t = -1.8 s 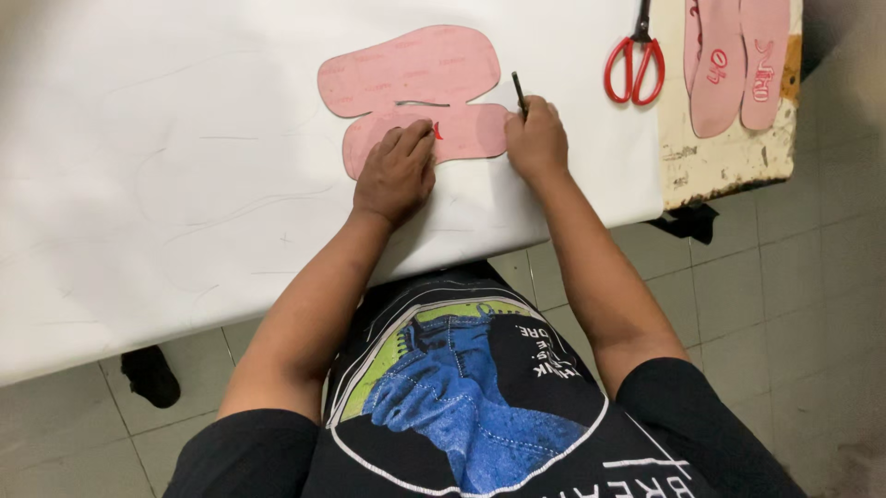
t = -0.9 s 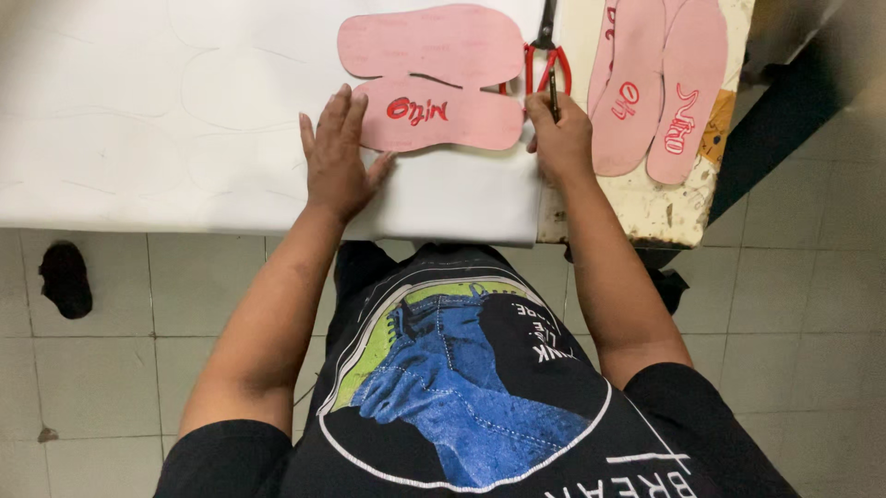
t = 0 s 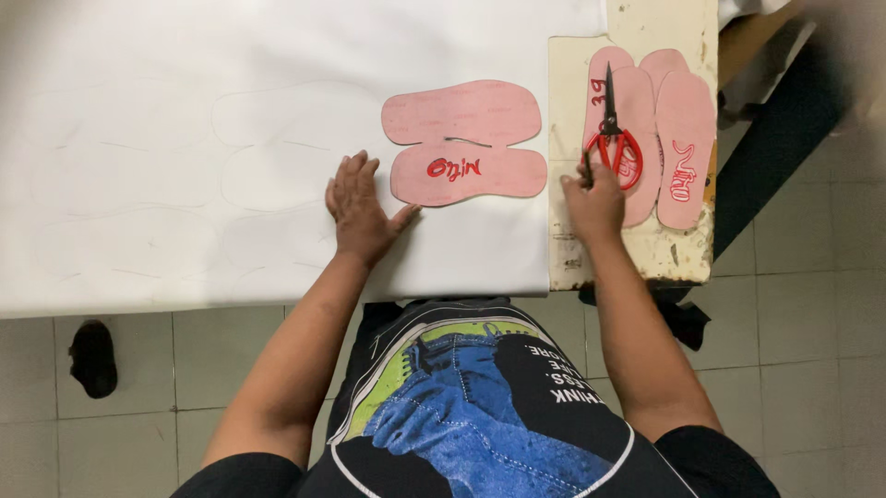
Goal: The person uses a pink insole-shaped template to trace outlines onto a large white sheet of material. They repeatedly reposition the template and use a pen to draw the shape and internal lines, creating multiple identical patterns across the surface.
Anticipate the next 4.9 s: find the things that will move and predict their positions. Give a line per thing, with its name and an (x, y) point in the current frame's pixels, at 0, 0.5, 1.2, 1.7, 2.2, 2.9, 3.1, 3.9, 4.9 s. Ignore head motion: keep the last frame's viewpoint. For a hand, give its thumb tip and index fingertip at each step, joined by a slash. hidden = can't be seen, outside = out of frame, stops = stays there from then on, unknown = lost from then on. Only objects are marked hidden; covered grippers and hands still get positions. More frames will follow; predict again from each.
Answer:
pink double-insole template: (465, 142) (465, 134) (473, 132) (470, 130) (472, 131) (478, 131) (474, 135) (441, 214) (439, 215)
dark pencil: (587, 170) (565, 178) (572, 180) (566, 180) (569, 173) (552, 164) (550, 163) (515, 255) (394, 382)
large white sheet: (274, 152) (274, 152) (274, 152) (274, 152) (274, 152) (274, 152) (274, 152) (338, 260) (325, 304)
left hand: (416, 207)/(374, 162) (402, 195)/(394, 169) (407, 196)/(398, 172) (405, 192)/(399, 174) (406, 191)/(399, 173) (396, 193)/(388, 170) (394, 193)/(393, 170) (378, 342)/(361, 312) (276, 416)/(262, 403)
right hand: (567, 179)/(584, 173) (541, 190)/(554, 172) (545, 192)/(554, 179) (540, 192)/(551, 171) (545, 189)/(552, 167) (529, 183)/(560, 141) (526, 184)/(554, 139) (476, 267)/(492, 249) (364, 388)/(375, 379)

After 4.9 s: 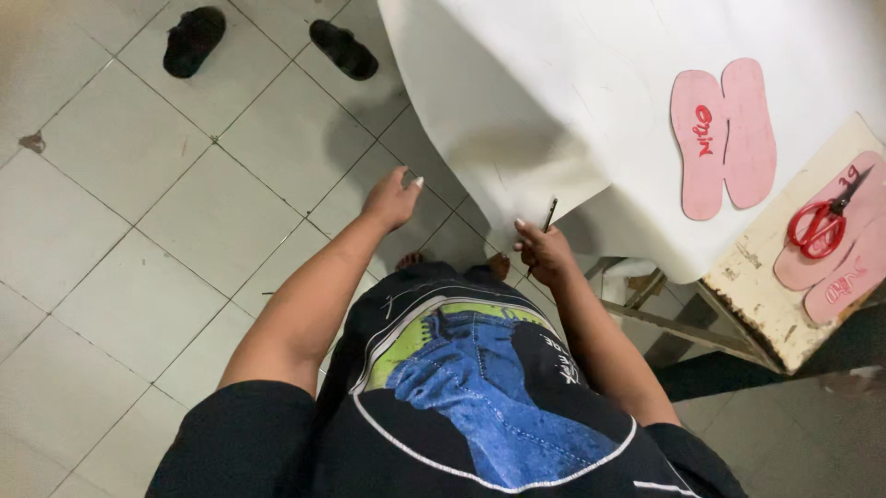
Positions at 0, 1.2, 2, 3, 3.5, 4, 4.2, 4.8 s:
dark pencil: (543, 235) (550, 248) (602, 153) (625, 128) (615, 129) (693, 115) (673, 91) (644, 80)
large white sheet: (609, 111) (580, 119) (578, 84) (541, 28) (471, 50) stops
left hand: (422, 177)/(403, 162) (350, 92)/(351, 84) (381, 90)/(353, 83) outside outside outside outside outside
right hand: (518, 218)/(523, 221) (527, 232)/(532, 234) (591, 153)/(604, 145) (620, 123)/(626, 129) (613, 129)/(618, 129) (679, 107)/(670, 116) (683, 69)/(646, 82) (641, 60)/(631, 64)

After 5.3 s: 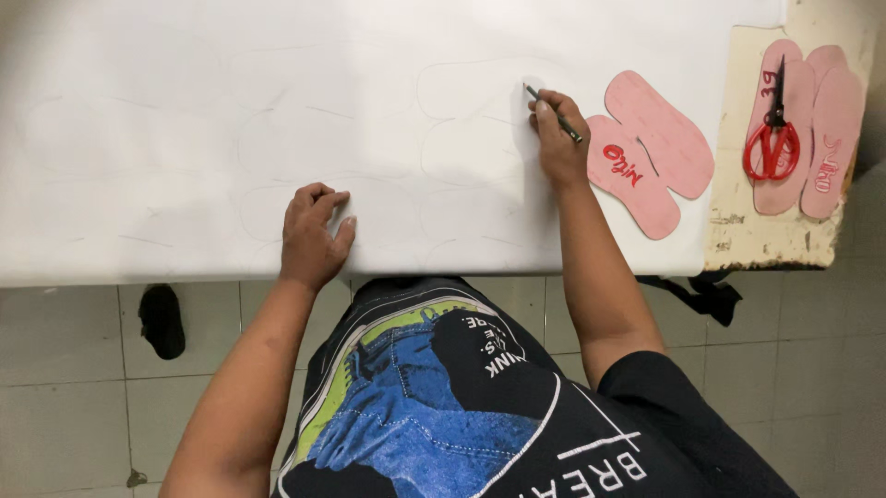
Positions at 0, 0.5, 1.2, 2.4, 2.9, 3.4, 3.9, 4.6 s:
dark pencil: (552, 112) (513, 127) (401, 172) (192, 91) (211, 126) (199, 178) outside outside
left hand: (349, 222)/(344, 199) (350, 227)/(343, 202) (97, 210)/(80, 194) (67, 214)/(49, 195) (11, 216)/(18, 202) (15, 221)/(16, 206) (17, 217)/(19, 203) (4, 221)/(4, 206)
right hand: (544, 103)/(540, 94) (500, 122)/(492, 115) (386, 164)/(384, 161) (175, 91)/(181, 81) (195, 116)/(198, 117) (192, 173)/(194, 171) outside outside

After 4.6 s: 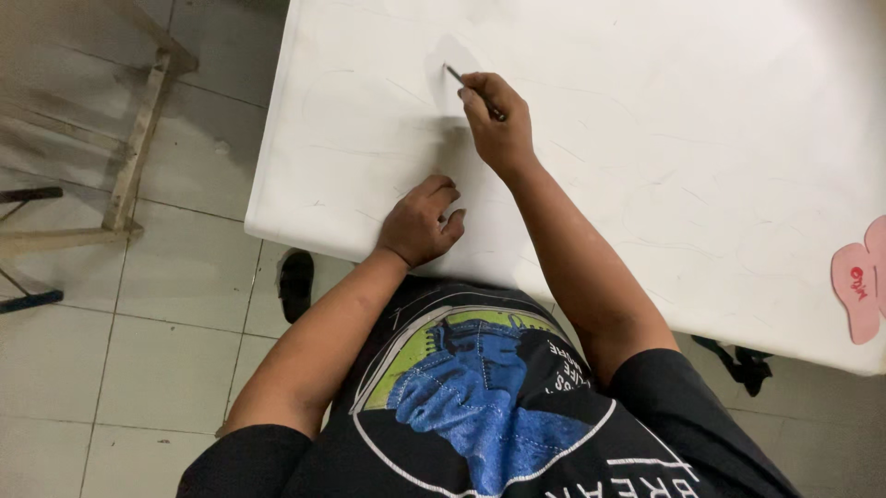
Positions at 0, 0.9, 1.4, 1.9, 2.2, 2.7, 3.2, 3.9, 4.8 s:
pink double-insole template: (867, 279) (867, 279) (856, 278) (879, 291) outside outside outside (763, 144) (635, 44)
dark pencil: (473, 91) (758, 299) (853, 337) (872, 346) outside outside (885, 370) (780, 258) (706, 129)
left hand: (460, 213)/(458, 199) (421, 196)/(413, 193) (568, 254)/(552, 217) (573, 251)/(566, 210) (580, 253)/(568, 213) (592, 282)/(579, 239) (612, 294)/(611, 259) (561, 190)/(560, 149) (522, 89)/(515, 52)
right hand: (467, 91)/(465, 85) (750, 284)/(752, 286) (823, 319)/(860, 329) (842, 327)/(861, 332) (861, 335)/(878, 337) (864, 353)/(883, 353) outside (774, 225)/(786, 199) (666, 143)/(686, 103)

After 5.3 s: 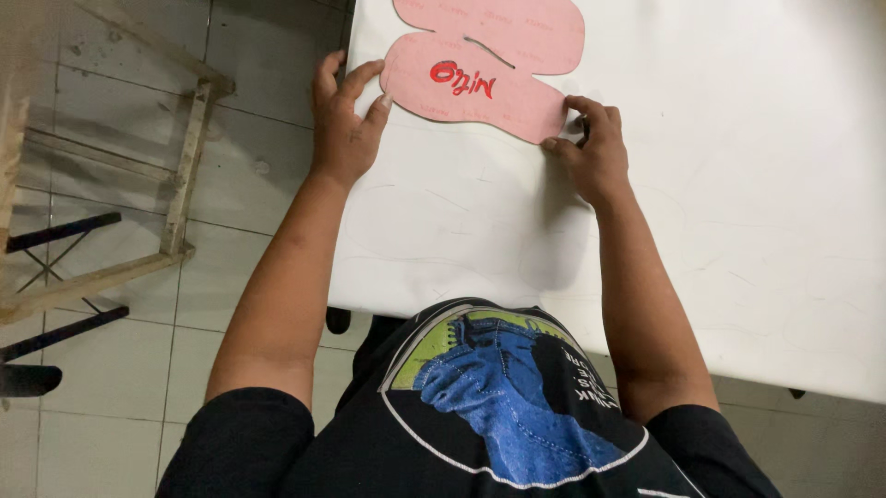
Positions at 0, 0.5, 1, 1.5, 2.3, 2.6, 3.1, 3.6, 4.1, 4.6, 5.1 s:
pink double-insole template: (486, 53) (476, 54) (476, 54) (477, 54) (475, 52) (475, 51) (476, 54) (468, 41) (458, 27) (455, 23) (454, 32)
dark pencil: (583, 130) (577, 129) (578, 130) (579, 131) (578, 131) (576, 129) (574, 129) (474, 86) (359, 43) outside (494, 11)
left hand: (389, 102)/(382, 69) (380, 105)/(373, 77) (380, 103)/(371, 75) (380, 102)/(372, 74) (380, 100)/(370, 73) (379, 99)/(369, 72) (458, 125)/(463, 128) (510, 161)/(506, 128) (508, 127)/(505, 96) (492, 134)/(487, 102) (492, 139)/(492, 103)
right hand: (547, 146)/(568, 103) (543, 148)/(558, 101) (542, 148)/(559, 104) (543, 147)/(562, 102) (542, 146)/(558, 101) (541, 144)/(558, 101) (547, 143)/(558, 108) (455, 93)/(470, 81) (353, 50)/(368, 45) outside unknown

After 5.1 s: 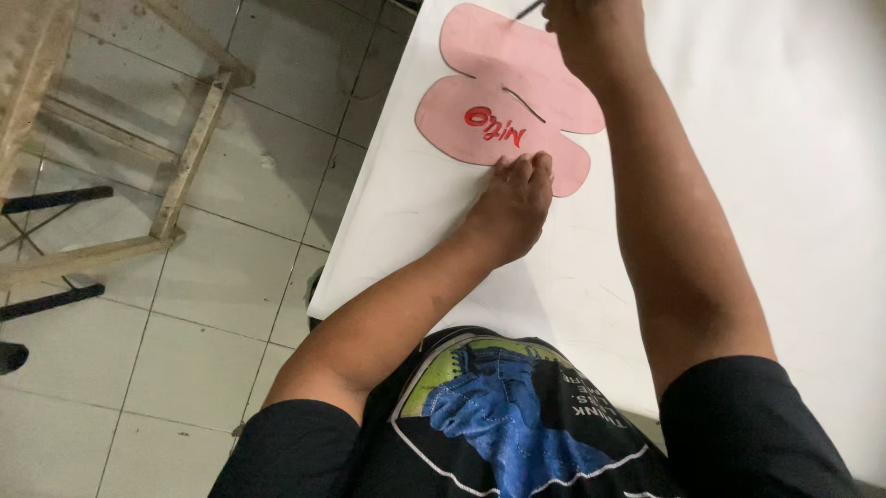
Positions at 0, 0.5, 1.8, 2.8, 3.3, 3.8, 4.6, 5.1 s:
pink double-insole template: (516, 102) (506, 105) (505, 102) (499, 92) (499, 92) (499, 92) (703, 24) outside
dark pencil: (559, 94) (616, 135) (575, 118) (572, 161) (553, 232) (583, 194) (686, 151) (641, 58)
left hand: (534, 200)/(538, 167) (520, 185)/(529, 184) (508, 168)/(522, 159) (501, 159)/(517, 146) (493, 216)/(497, 217) (485, 201)/(480, 155) (481, 215)/(464, 163) (464, 33)/outside

